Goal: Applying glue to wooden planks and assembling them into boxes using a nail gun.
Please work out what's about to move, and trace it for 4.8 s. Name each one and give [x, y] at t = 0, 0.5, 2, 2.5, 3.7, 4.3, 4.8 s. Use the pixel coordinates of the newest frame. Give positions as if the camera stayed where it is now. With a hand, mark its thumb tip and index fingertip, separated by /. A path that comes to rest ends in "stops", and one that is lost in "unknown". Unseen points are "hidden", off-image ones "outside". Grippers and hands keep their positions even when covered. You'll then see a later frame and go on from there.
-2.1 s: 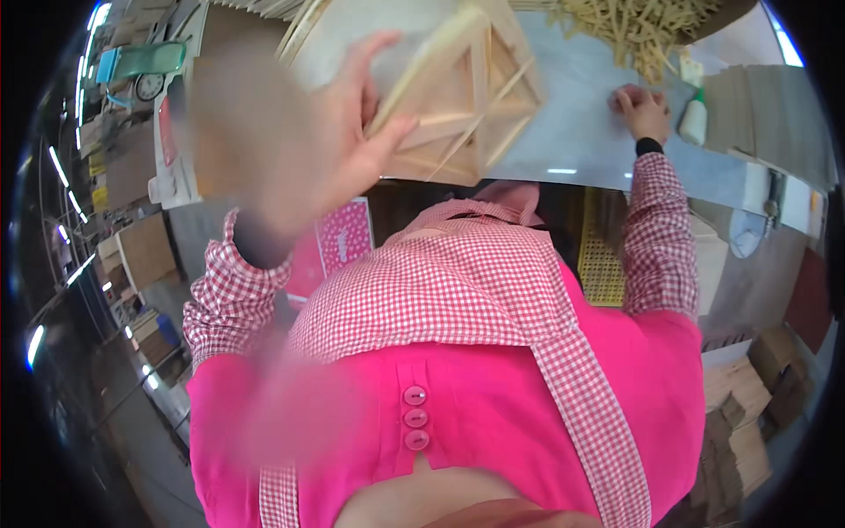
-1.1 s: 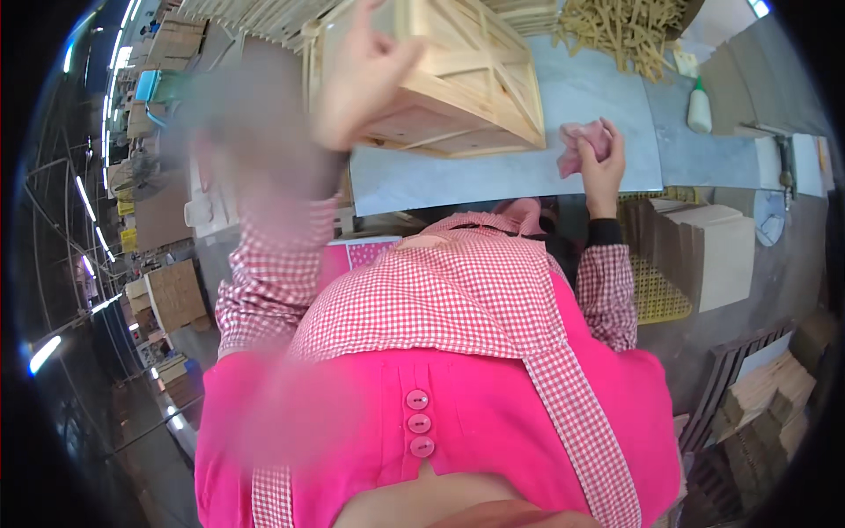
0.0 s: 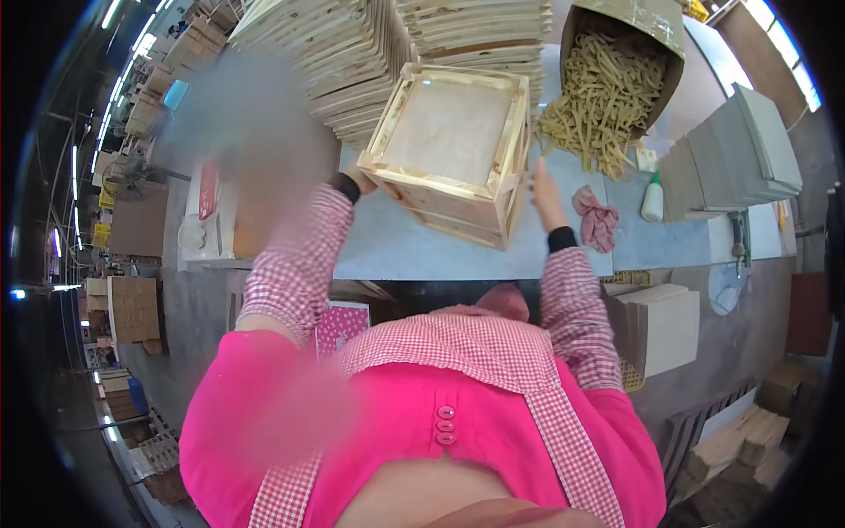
wooden box with cross braces: [449, 152] [485, 205] [405, 174] [394, 188] [383, 196] [379, 189] [453, 183]
left hand: [380, 138]/[399, 141] [410, 162]/[436, 164] [416, 150]/[424, 156] [411, 156]/[417, 156] [446, 211]/[443, 193] [438, 213]/[434, 192] [493, 221]/[491, 206]
right hand: [544, 169]/[537, 171] [581, 198]/[566, 176] [436, 197]/[413, 181] [441, 188]/[424, 170] [415, 182]/[445, 181] [432, 177]/[458, 181] [538, 200]/[534, 206]

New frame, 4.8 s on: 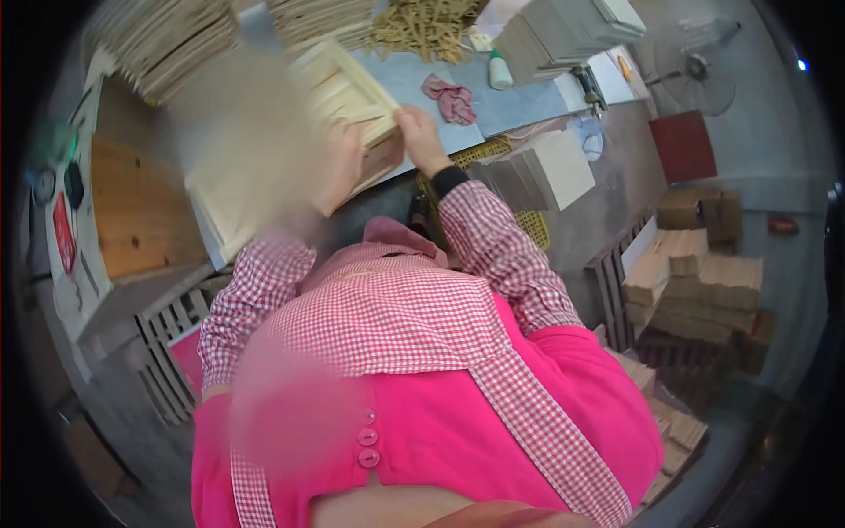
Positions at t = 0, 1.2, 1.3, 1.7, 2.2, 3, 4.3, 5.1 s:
wooden box with cross braces: [310, 132] [340, 128] [340, 128] [340, 135] [318, 138] [309, 153] stops
pneumatic nail gun: [589, 87] [583, 76] [597, 83] [698, 109] [634, 102] [462, 111] [400, 152] [394, 150]
left hand: [365, 153]/[357, 139] [346, 174]/[343, 155] [345, 170]/[342, 153] [358, 159]/[352, 146] [387, 142]/[380, 128] [387, 141]/[388, 131] [360, 172]/[352, 166] [355, 173]/[353, 167]
right hand: [398, 114]/[394, 122] [574, 89]/[585, 92] [588, 91]/[596, 96] [683, 91]/[682, 98] [638, 119]/[631, 130] [475, 124]/[490, 131] [427, 163]/[444, 167] [422, 165]/[436, 163]

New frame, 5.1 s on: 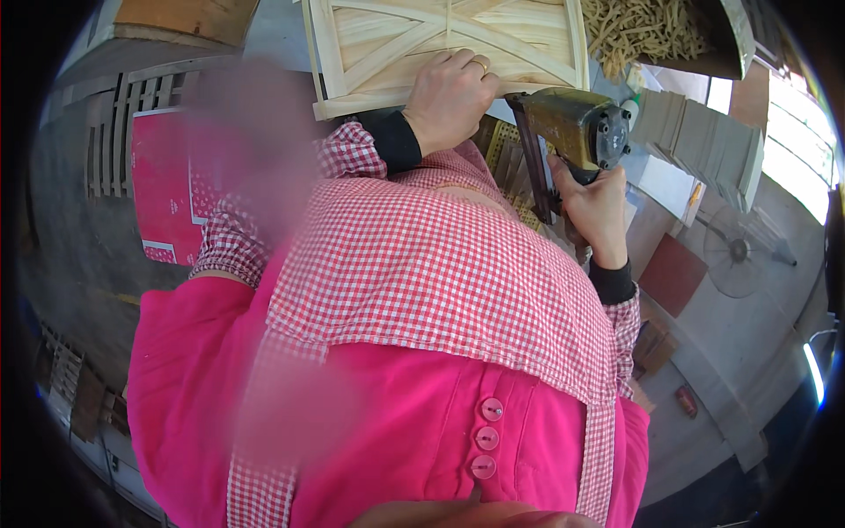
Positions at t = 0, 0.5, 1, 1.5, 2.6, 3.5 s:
wooden box with cross braces: [446, 40] [507, 36] [582, 73] [596, 39] [562, 59] [574, 8]
pneumatic nail gun: [570, 139] [758, 279] [741, 322] [666, 191] [662, 173] [662, 173]
left hand: [477, 97]/[481, 90] [469, 102]/[472, 86] [421, 93]/[428, 76] [428, 92]/[443, 68] outside outside
right hand: [553, 157]/[561, 164] [741, 279]/[729, 280] [743, 308]/[734, 318] [652, 193]/[664, 195] [596, 88]/[586, 82] [596, 9]/outside

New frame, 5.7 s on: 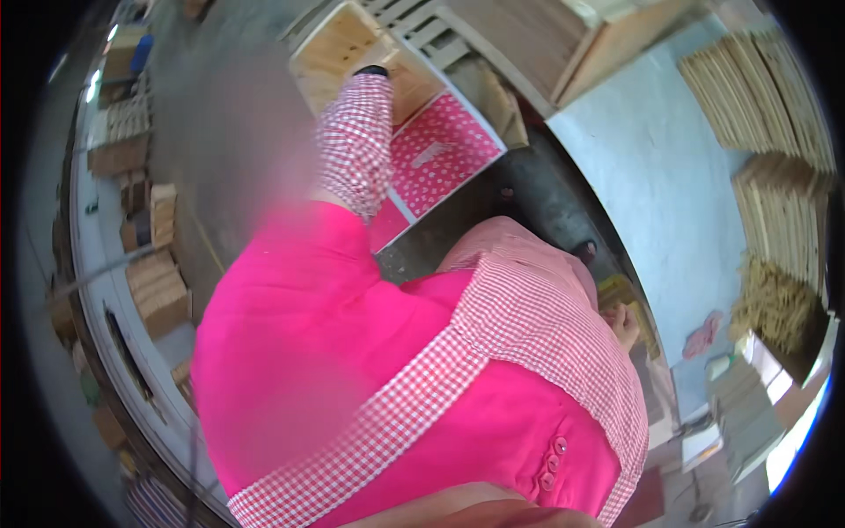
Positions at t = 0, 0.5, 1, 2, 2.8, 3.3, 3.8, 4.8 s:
wooden box with cross braces: [357, 66] [485, 136] stops
white glue bottle with green nozzle: [720, 366] [720, 366] [720, 366] [720, 366] hidden hidden hidden [737, 392]
grooved wooden plank: hidden hidden hidden hidden [694, 284] [672, 256] [636, 254] [646, 245]
grooved wooden plank with dark knots: hidden hidden hidden hidden [693, 336] [664, 314] [642, 298] [669, 288]
left hand: [415, 63]/[416, 49] [543, 164]/[544, 157] unknown
right hand: [621, 317]/[617, 314] [588, 311]/[582, 312] [638, 227]/[632, 223] [625, 306]/[619, 298] [719, 339]/[733, 334] [731, 256]/[736, 255] [709, 246]/[714, 244] [737, 387]/[732, 406]

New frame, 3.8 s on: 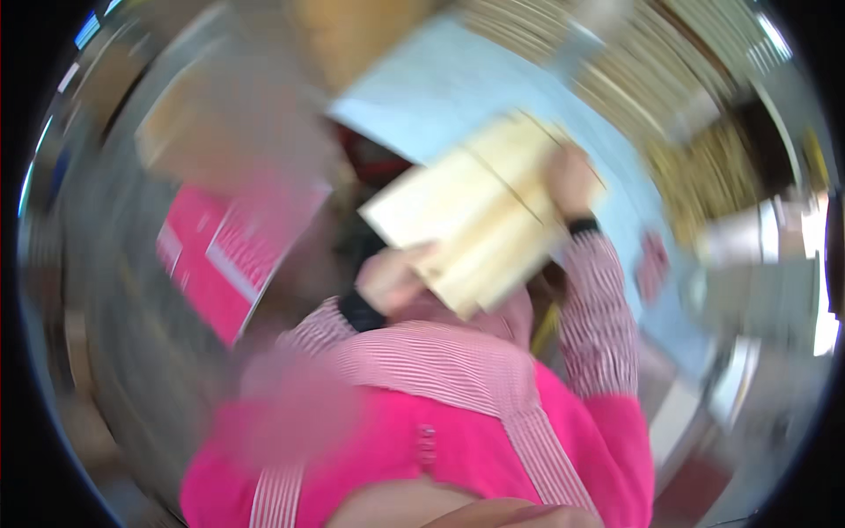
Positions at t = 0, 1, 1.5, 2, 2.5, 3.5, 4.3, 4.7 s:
white glue bottle with green nozzle: hidden [699, 289] [627, 187] [615, 164] [630, 191] [608, 197] [585, 236] [612, 260]
grooved wooden plank: [469, 211] [477, 196] [486, 208] [483, 207] [484, 208] [484, 209] [482, 212] [488, 209]
grooved wooden plank with dark knots: [508, 257] [552, 233] [551, 241] [548, 239] [552, 239] [543, 250] [547, 249] [555, 247]
right hand: [557, 157]/[562, 152] [696, 283]/[705, 303] [635, 185]/[645, 193] [617, 163]/[636, 162] [630, 190]/[650, 190] [605, 197]/[629, 193] [584, 241]/[608, 225] [624, 263]/[632, 260]

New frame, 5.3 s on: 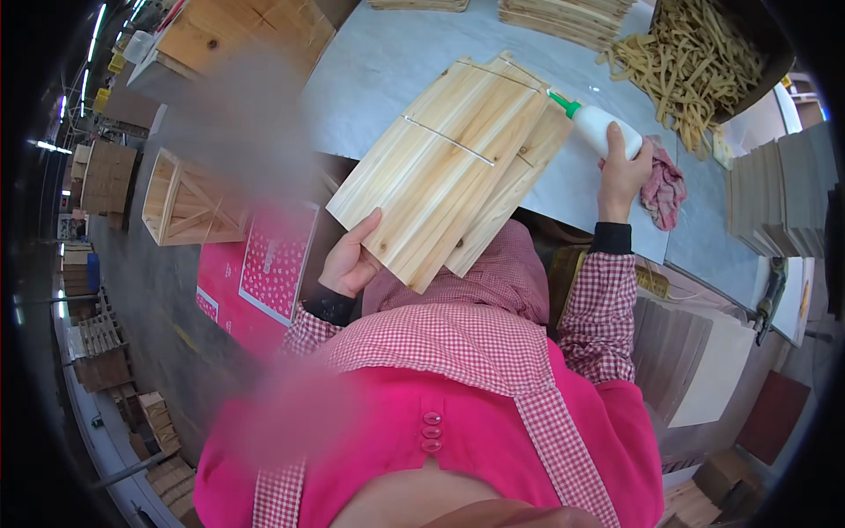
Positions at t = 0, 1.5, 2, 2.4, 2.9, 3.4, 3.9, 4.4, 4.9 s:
white glue bottle with green nozzle: [603, 131] [577, 215] [603, 210] [594, 180] [504, 114] [582, 187] [628, 166] [631, 145] [564, 239]
grooved wooden plank: [438, 172] [407, 108] hidden hidden hidden hidden hidden hidden hidden
grooved wooden plank with dark knots: [508, 185] [472, 174] [472, 174] [472, 174] [472, 174] [452, 182] [477, 173] [468, 175] [460, 177]
left hand: [375, 213]/[387, 208] [330, 162]/[346, 140] unknown
right hand: [615, 125]/[623, 134] [599, 231]/[609, 204] [628, 226]/[628, 207] [612, 184]/[618, 177] [501, 111]/[527, 95] [583, 184]/[607, 170] [642, 166]/[642, 168] [642, 140]/[648, 146] [576, 236]/[591, 224]

